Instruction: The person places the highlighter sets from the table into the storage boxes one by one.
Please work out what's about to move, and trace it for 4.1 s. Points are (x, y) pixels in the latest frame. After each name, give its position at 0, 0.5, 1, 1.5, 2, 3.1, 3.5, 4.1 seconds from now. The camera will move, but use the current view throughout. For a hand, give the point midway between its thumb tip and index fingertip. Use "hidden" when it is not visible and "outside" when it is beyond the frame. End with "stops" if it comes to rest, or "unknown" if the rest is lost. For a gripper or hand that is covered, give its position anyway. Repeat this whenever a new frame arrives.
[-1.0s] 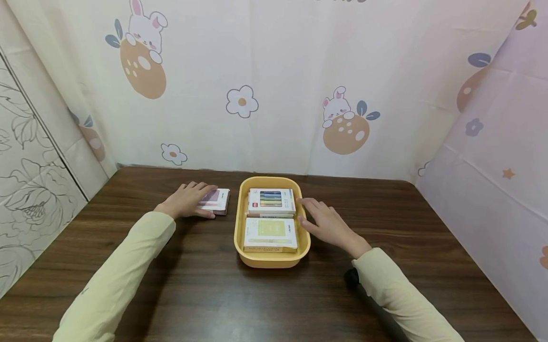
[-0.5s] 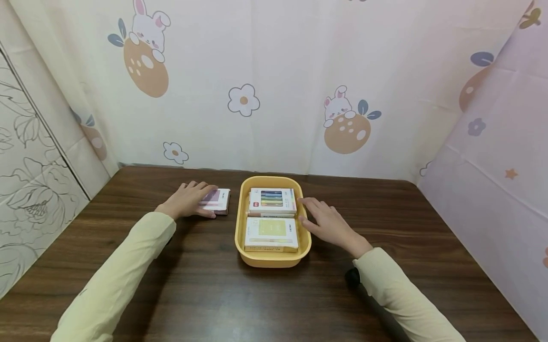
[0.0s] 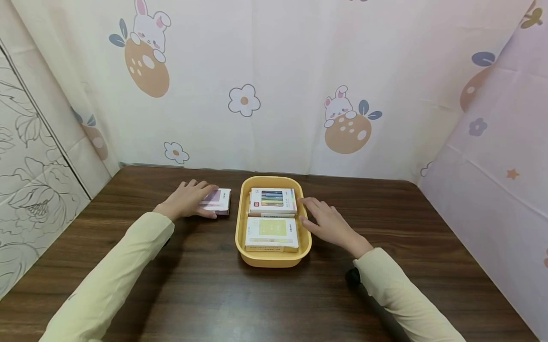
purple highlighter set box: (212, 199) (212, 193) (215, 189) (221, 190) (235, 198) (273, 216) (276, 219) (276, 226)
left hand: (224, 203) (224, 196) (228, 193) (235, 194) (250, 201) (289, 219) (293, 222) (292, 227)

